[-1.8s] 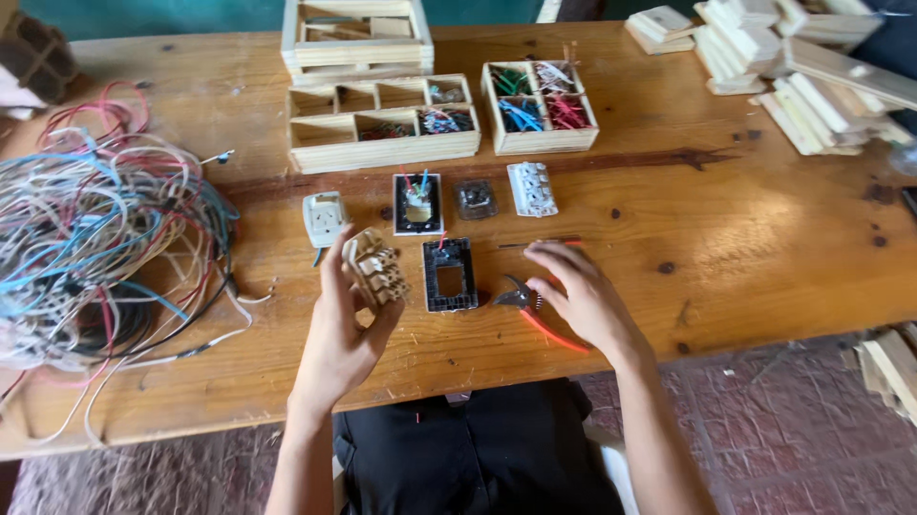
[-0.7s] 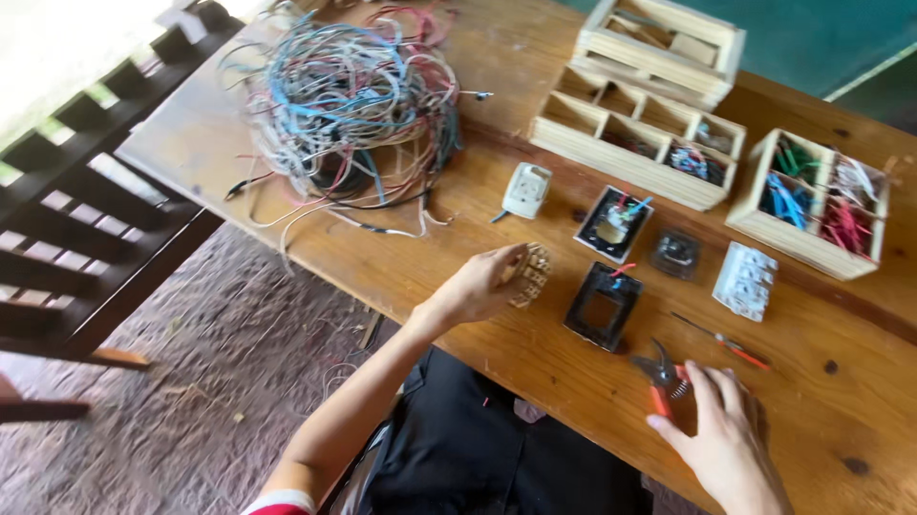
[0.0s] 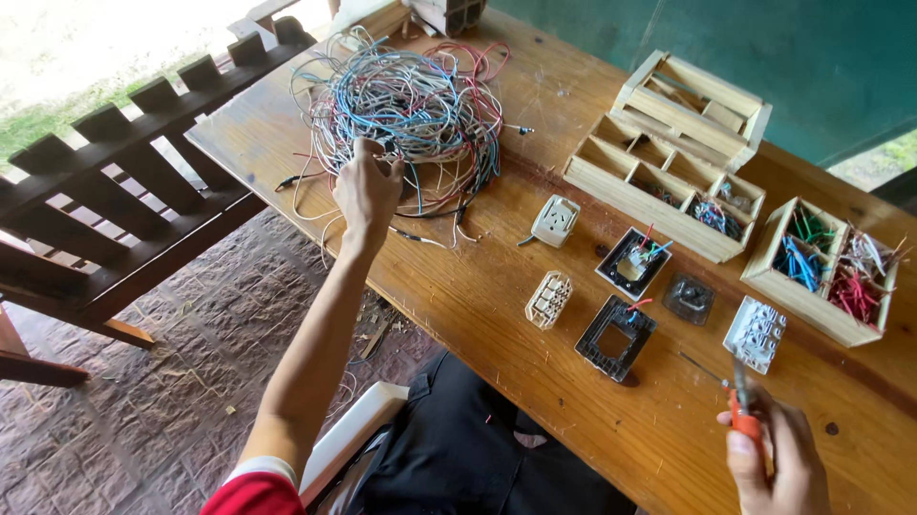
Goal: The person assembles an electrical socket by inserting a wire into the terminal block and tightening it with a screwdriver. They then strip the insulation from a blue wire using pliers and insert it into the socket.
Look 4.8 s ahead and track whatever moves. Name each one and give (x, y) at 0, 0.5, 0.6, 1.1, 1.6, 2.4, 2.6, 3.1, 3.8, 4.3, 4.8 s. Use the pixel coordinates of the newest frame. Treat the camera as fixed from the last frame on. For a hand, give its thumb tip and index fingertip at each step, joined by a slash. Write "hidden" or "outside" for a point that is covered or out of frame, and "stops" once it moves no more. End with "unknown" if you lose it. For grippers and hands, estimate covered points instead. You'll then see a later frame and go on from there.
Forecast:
orange-handled pliers: (745, 409) (800, 406) (813, 415) (667, 395) (645, 395) (644, 392) (641, 396) (641, 416) (640, 408) stops
short blue wire: hidden (387, 141) (393, 147) (592, 286) (604, 344) (612, 349) (620, 347) (535, 388) (561, 394) (608, 352) (599, 357)
left hand: (401, 159)/(384, 152) (399, 133)/(401, 127) (414, 141)/(420, 136) (595, 295)/(616, 290) (621, 352)/(601, 373) (617, 353)/(641, 351) (619, 350)/(632, 346) (602, 363)/(585, 390) (612, 369)/(612, 373) (600, 351)/(605, 351) (601, 364)/(605, 367)
right hand: (746, 430)/(744, 390) (750, 395)/(775, 381) (775, 409)/(782, 394) (637, 413)/(694, 362) (617, 410)/(663, 370) (614, 411)/(657, 369) (621, 412)/(655, 381) (631, 418)/(663, 390) (627, 418)/(659, 386) stops

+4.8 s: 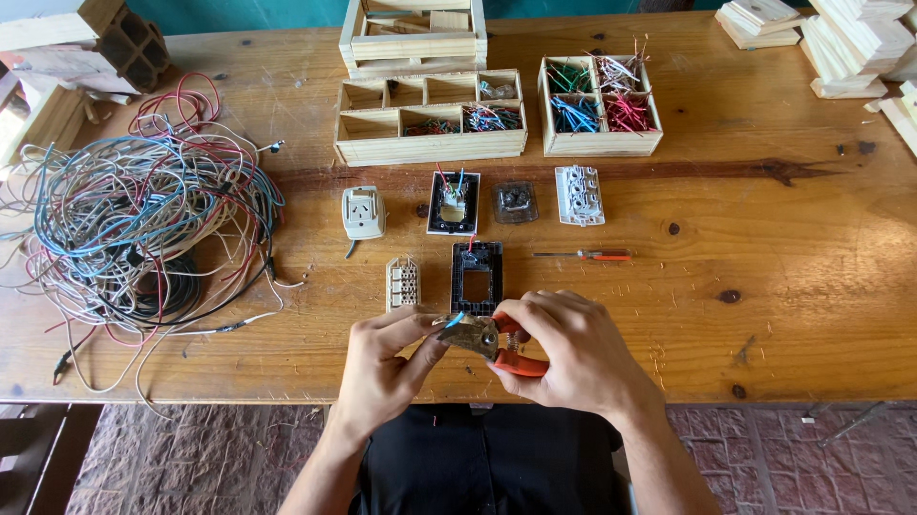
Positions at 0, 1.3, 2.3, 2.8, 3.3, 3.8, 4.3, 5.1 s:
orange-handled pliers: (499, 345) (498, 346) (480, 346) (505, 361) (509, 380) (588, 323) (576, 344) (509, 334)
short blue wire: (443, 329) (443, 337) (421, 329) (427, 353) (418, 328) (428, 87) (438, 101) (442, 313)
left hand: (447, 335)/(454, 333) (439, 330)/(453, 353) (458, 329)/(411, 356) (433, 317)/(458, 302) (440, 320)/(445, 329) (437, 85)/(440, 85) (431, 113)/(445, 99) (437, 300)/(455, 318)
right hand: (494, 360)/(500, 317) (495, 366)/(487, 324) (469, 377)/(455, 345) (504, 395)/(497, 365) (528, 418)/(478, 370) (577, 317)/(573, 300) (579, 332)/(596, 344) (497, 358)/(506, 315)

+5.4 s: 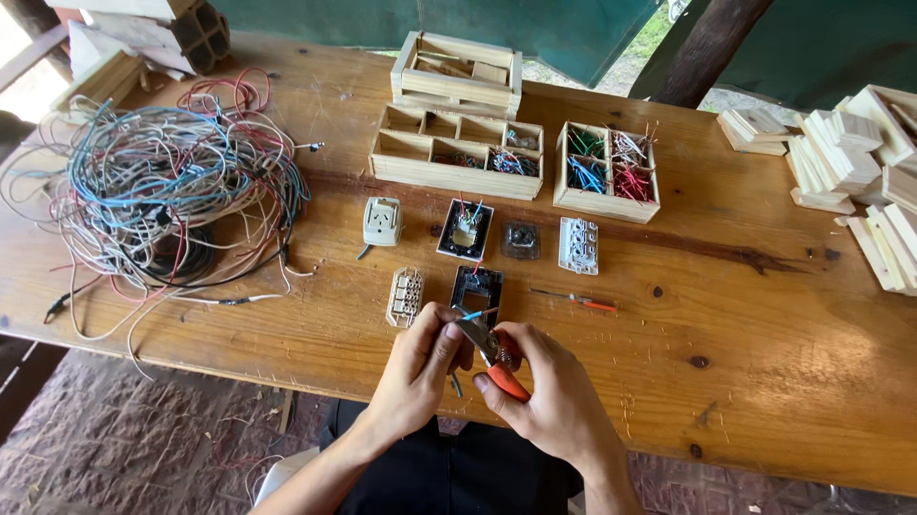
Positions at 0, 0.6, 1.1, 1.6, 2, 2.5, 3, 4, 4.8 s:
orange-handled pliers: (496, 359) (483, 365) (487, 372) (490, 364) (482, 360) (470, 352) (486, 358) (481, 340) (478, 363)
short blue wire: (456, 336) (446, 332) (423, 373) (443, 337) (414, 343) (396, 332) (443, 327) (423, 353) (441, 328)
left hand: (458, 326)/(463, 341) (447, 335)/(450, 341) (442, 352)/(438, 374) (450, 343)/(452, 352) (442, 337)/(433, 341) (428, 311)/(424, 330) (451, 335)/(445, 337) (464, 374)/(410, 364) (436, 328)/(435, 348)
right hand: (478, 381)/(492, 341) (477, 382)/(485, 348) (488, 384)/(488, 351) (493, 379)/(490, 341) (489, 379)/(488, 342) (472, 376)/(476, 336) (480, 379)/(473, 352) (475, 372)/(482, 357) (471, 392)/(466, 359)

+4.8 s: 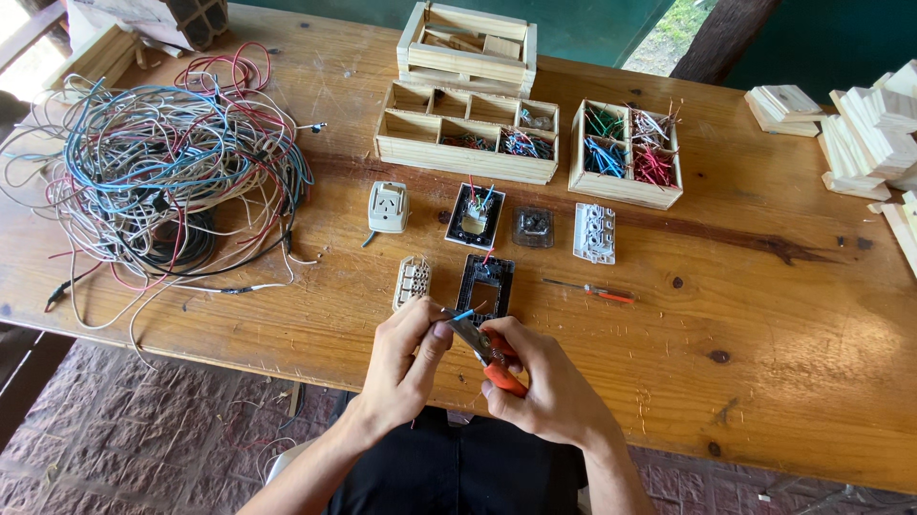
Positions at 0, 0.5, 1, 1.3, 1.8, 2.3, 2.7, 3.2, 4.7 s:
orange-handled pliers: (490, 358) (493, 352) (484, 346) (492, 358) (499, 359) (488, 364) (489, 358) (484, 341) (588, 331)
short blue wire: (451, 322) (457, 317) (398, 315) (453, 319) (458, 326) (439, 336) (434, 331) (424, 314) (460, 114)
left hand: (446, 323)/(444, 342) (453, 322)/(462, 320) (449, 304)/(447, 302) (448, 328)/(452, 341) (460, 332)/(467, 337) (471, 345)/(425, 368) (470, 334)/(406, 357) (468, 321)/(401, 338) (474, 136)/(469, 123)
right hand: (483, 388)/(477, 354) (494, 384)/(483, 350) (480, 373)/(482, 341) (489, 384)/(481, 356) (490, 387)/(479, 354) (481, 395)/(464, 366) (482, 388)/(466, 355) (480, 372)/(474, 348) (581, 356)/(584, 294)

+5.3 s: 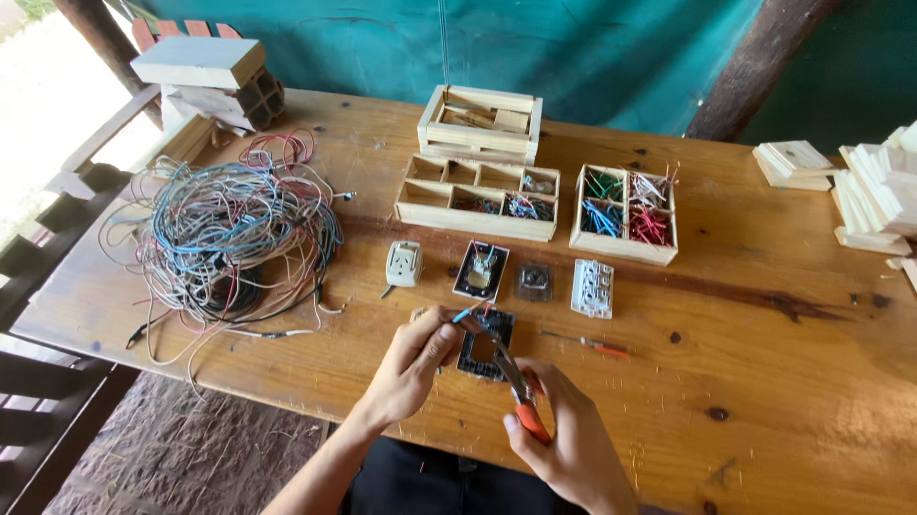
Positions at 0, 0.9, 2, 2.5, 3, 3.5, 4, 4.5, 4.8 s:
orange-handled pliers: (519, 391) (475, 415) (476, 420) (471, 409) (468, 401) (469, 413) (474, 409) (463, 416) (462, 408)
short blue wire: (461, 316) (453, 377) (443, 394) (437, 376) (436, 366) (439, 387) (443, 380) (419, 386) (414, 380)
left hand: (451, 325)/(472, 336) (449, 387)/(451, 376) (434, 399)/(436, 424) (435, 383)/(434, 381) (428, 366)/(429, 369) (428, 383)/(425, 401) (432, 374)/(426, 397) (444, 390)/(405, 402) (445, 382)/(388, 396)
right hand: (509, 416)/(511, 374) (472, 436)/(470, 404) (479, 440)/(481, 394) (472, 431)/(477, 388) (470, 426)/(470, 392) (472, 434)/(466, 392) (478, 434)/(472, 386) (455, 445)/(448, 425) (453, 435)/(444, 408)

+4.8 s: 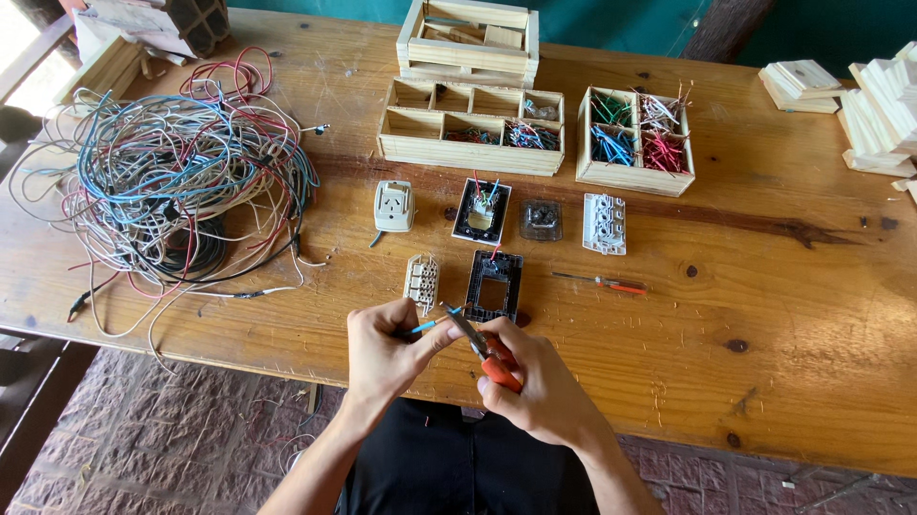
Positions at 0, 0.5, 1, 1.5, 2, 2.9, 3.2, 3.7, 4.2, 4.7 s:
orange-handled pliers: (484, 353) (475, 336) (487, 331) (526, 302) (578, 298) (531, 344) (505, 359) (491, 358) (493, 357) (497, 348)
short blue wire: (426, 326) (419, 310) (414, 285) (469, 232) (474, 116) (472, 285) (474, 312) (463, 314) (467, 312) (470, 308)
left hand: (462, 327)/(397, 346) (456, 306)/(394, 327) (440, 286)/(450, 294) (506, 247)/(492, 266) (475, 121)/(480, 113) (458, 298)/(473, 311) (461, 325)/(479, 331) (451, 326)/(448, 343) (451, 326)/(460, 339) (450, 319)/(447, 352)
right hand: (478, 383)/(463, 354) (478, 362)/(486, 325) (488, 361)/(508, 315) (527, 328)/(553, 280) (576, 327)/(596, 276) (516, 368)/(526, 307) (490, 384)/(494, 330) (485, 381)/(484, 338) (496, 383)/(491, 337) (498, 377)/(495, 338)

